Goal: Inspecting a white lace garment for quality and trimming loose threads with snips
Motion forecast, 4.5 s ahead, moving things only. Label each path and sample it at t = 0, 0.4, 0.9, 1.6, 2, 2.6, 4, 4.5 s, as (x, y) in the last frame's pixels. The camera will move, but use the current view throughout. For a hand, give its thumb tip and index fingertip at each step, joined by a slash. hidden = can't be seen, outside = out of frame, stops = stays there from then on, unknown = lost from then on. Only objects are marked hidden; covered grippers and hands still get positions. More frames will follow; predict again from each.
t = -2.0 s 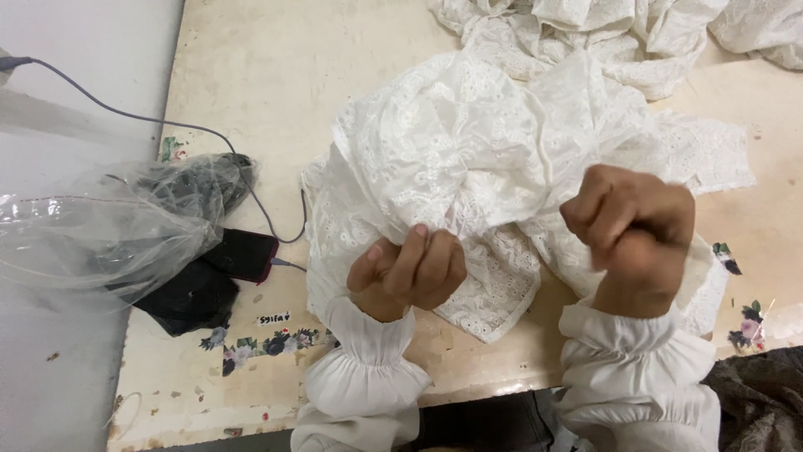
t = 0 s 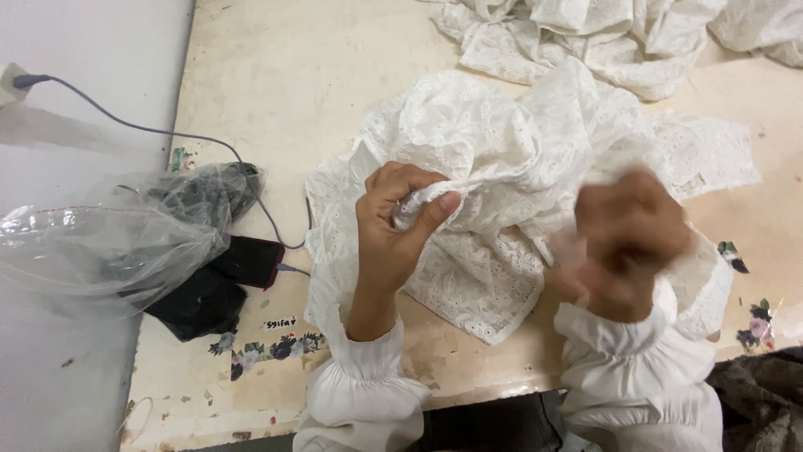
white lace garment: (521, 201) (520, 189) (490, 217) (509, 233) (516, 216) (517, 212) (517, 223) (522, 218)
black thread snips: hidden (482, 265) (572, 199) (494, 174) (605, 195) (623, 146) (577, 190) (579, 186)
left hand: (459, 197)/(450, 193) (361, 184)/(376, 165) (326, 185)/(314, 209) (344, 222)/(341, 233) (456, 229)/(455, 227) (502, 330)/(519, 277) (491, 212)/(489, 227) (473, 215)/(474, 206)
right hand: (574, 287)/(578, 267) (448, 258)/(444, 243) (518, 173)/(511, 163) (469, 154)/(464, 175) (535, 180)/(538, 173) (609, 139)/(595, 135) (507, 172)/(513, 170) (529, 186)/(524, 175)

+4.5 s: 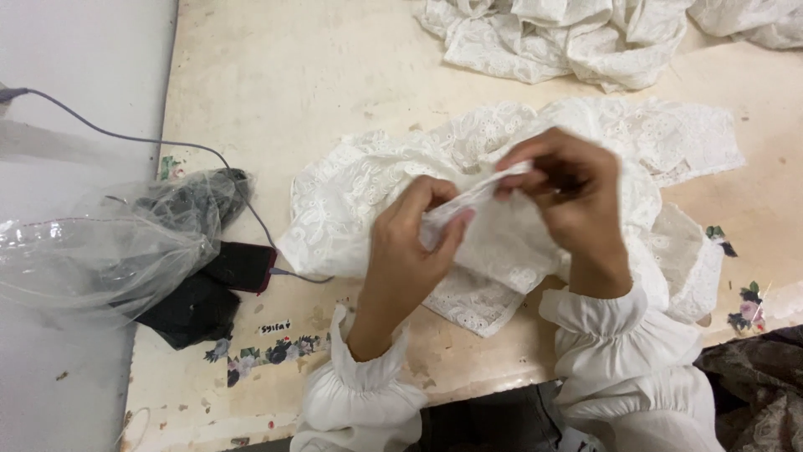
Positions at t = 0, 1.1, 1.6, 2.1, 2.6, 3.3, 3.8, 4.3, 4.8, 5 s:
white lace garment: (508, 213) (502, 205) (518, 197) (527, 196) (528, 214) (516, 221) (525, 212) (519, 214) (515, 198) (520, 210)
black thread snips: (563, 180) hidden hidden hidden hidden (687, 144) (666, 103) (579, 184) (771, 129) (737, 133)
left hand: (460, 212)/(460, 203) (319, 221)/(346, 223) (478, 228)/(436, 167) (411, 192)/(421, 194) (469, 215)/(462, 235) (402, 217)/(379, 223) (425, 217)/(423, 231) (401, 173)/(410, 173) (266, 170)/(274, 162) (329, 206)/(326, 196)
right hand: (515, 181)/(508, 171) (627, 182)/(600, 193) outside/(794, 101) outside/(801, 138) (614, 111)/(621, 94) (618, 139)/(636, 134) (652, 87)/(631, 91) (561, 154)/(543, 149) (746, 97)/(737, 107) (685, 151)/(675, 128)

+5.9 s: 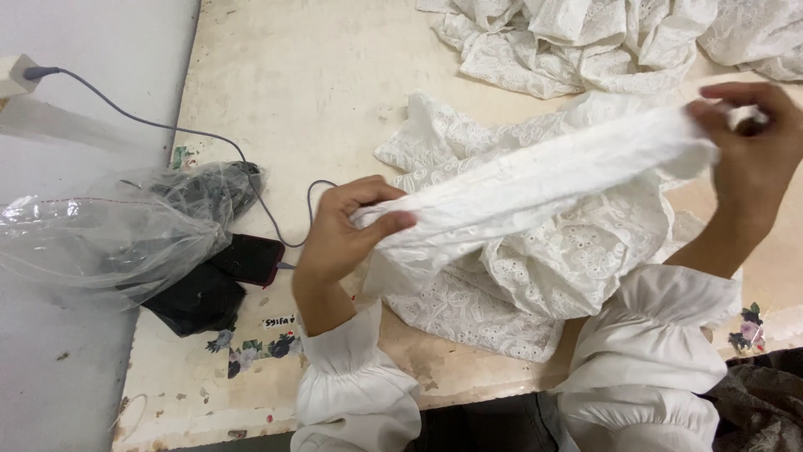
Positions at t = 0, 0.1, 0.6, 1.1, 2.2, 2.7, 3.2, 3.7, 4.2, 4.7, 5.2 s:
white lace garment: (533, 213) (534, 219) (543, 220) (552, 213) (524, 216) (517, 218) (529, 213) (544, 225) (553, 225) (548, 225) (543, 229)
black thread snips: (747, 126) (721, 116) (654, 175) (665, 140) (574, 226) (531, 224) (525, 232) (680, 181) (644, 191) (637, 174) (530, 191)
left hand: (416, 217)/(413, 210) (427, 205)/(431, 215) (421, 188)/(425, 178) (444, 201)/(443, 206) (439, 183)/(425, 205) (413, 175)/(413, 183) (444, 190)/(447, 206) (463, 211)/(435, 242) (507, 254)/(513, 243) (481, 236)/(516, 206) (472, 238)/(500, 172)
right hand: (711, 104)/(727, 96) (672, 112)/(690, 83) (591, 173)/(595, 173) (628, 119)/(631, 95) (516, 238)/(516, 217) (489, 196)/(494, 201) (468, 211)/(472, 223) (669, 140)/(660, 159) (625, 155)/(614, 175) (605, 142)/(615, 141) (549, 196)/(502, 165)

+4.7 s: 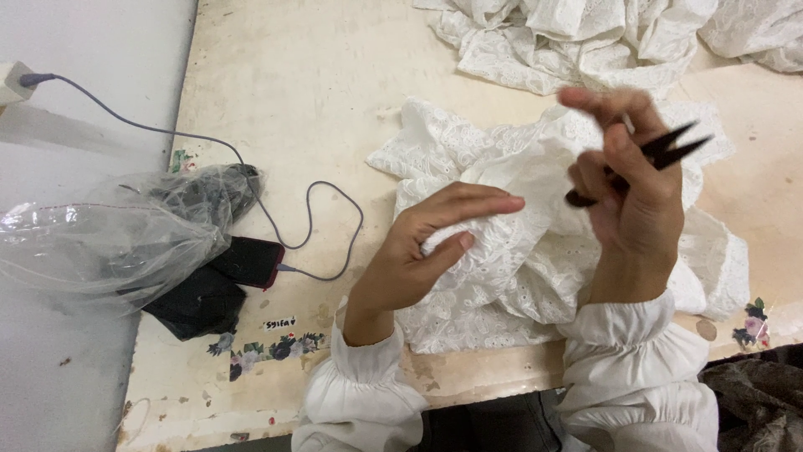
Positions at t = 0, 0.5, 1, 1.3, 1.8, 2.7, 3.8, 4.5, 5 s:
white lace garment: (546, 220) (539, 223) (538, 229) (536, 223) (534, 223) (530, 227) (541, 221) (541, 231) (545, 220)
black thread snips: (635, 167) (527, 186) (523, 199) (539, 187) (547, 185) (581, 183) (628, 164) (529, 198) (573, 171)
left hand: (478, 232)/(513, 201) (469, 234)/(496, 167) (472, 234)/(501, 173) (469, 231)/(495, 168) (463, 217)/(480, 153) (435, 202)/(469, 186) (498, 222)/(520, 201) (467, 198)/(506, 158) (480, 198)/(509, 159)
right hand: (603, 135)/(613, 133) (546, 190)/(500, 160) (506, 203)/(502, 198) (526, 187)/(512, 174) (533, 186)/(526, 173) (536, 172)/(535, 187) (612, 120)/(603, 130) (493, 194)/(497, 182) (528, 174)/(536, 140)

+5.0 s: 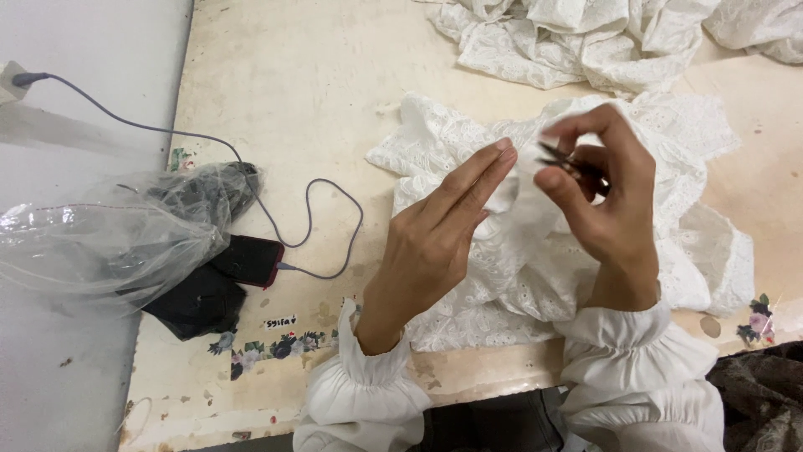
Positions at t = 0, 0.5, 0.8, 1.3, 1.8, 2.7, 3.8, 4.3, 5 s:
black thread snips: (575, 168) (675, 131) (653, 152) (690, 185) (586, 179) (648, 175) (540, 197) (516, 206) (559, 202)
left hand: (480, 197)/(509, 157) (468, 209)/(409, 109) (511, 254)/(444, 130) (466, 226)/(489, 236) (465, 233)/(473, 204) (477, 226)/(512, 217) (464, 205)/(473, 151) (476, 209)/(426, 124) (495, 220)/(414, 114)
right hand: (529, 172)/(536, 137) (640, 104)/(628, 128) (634, 120)/(619, 140) (661, 154)/(657, 159) (532, 160)/(529, 169) (603, 156)/(594, 165) (499, 214)/(503, 181) (503, 162)/(505, 177) (503, 199)/(494, 183)

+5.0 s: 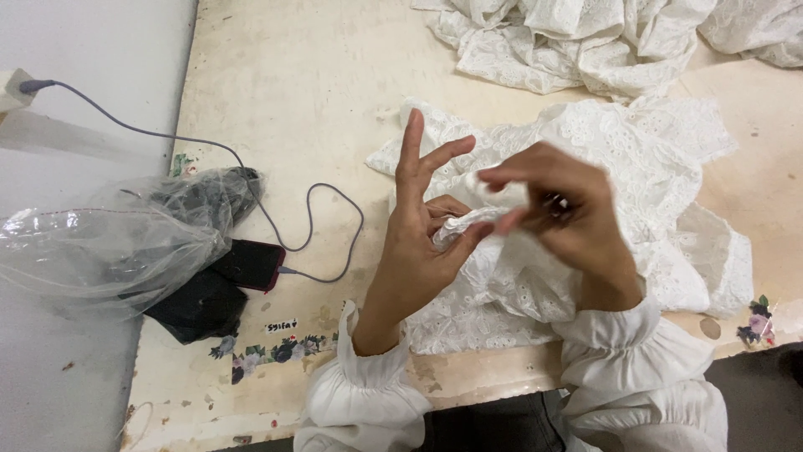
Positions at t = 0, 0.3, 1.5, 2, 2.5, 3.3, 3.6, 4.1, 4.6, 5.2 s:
white lace garment: (540, 232) (537, 227) (517, 220) (545, 215) (553, 215) (546, 225) (560, 218) (554, 220) (562, 218) (554, 218)
black thread snips: (556, 205) (554, 198) (539, 223) hidden hidden (579, 194) (595, 190) (552, 188) (527, 207) (592, 208)
left hand: (493, 222)/(411, 119) (493, 215)/(435, 129) (448, 161)/(454, 190) (479, 189)/(442, 236) (465, 194)/(480, 229) (489, 219)/(475, 179) (496, 230)/(482, 196) (465, 228)/(467, 212) (483, 230)/(485, 227) (509, 243)/(498, 220)
right hand: (501, 202)/(491, 186) (490, 189)/(498, 180) (516, 205)/(500, 196) unknown

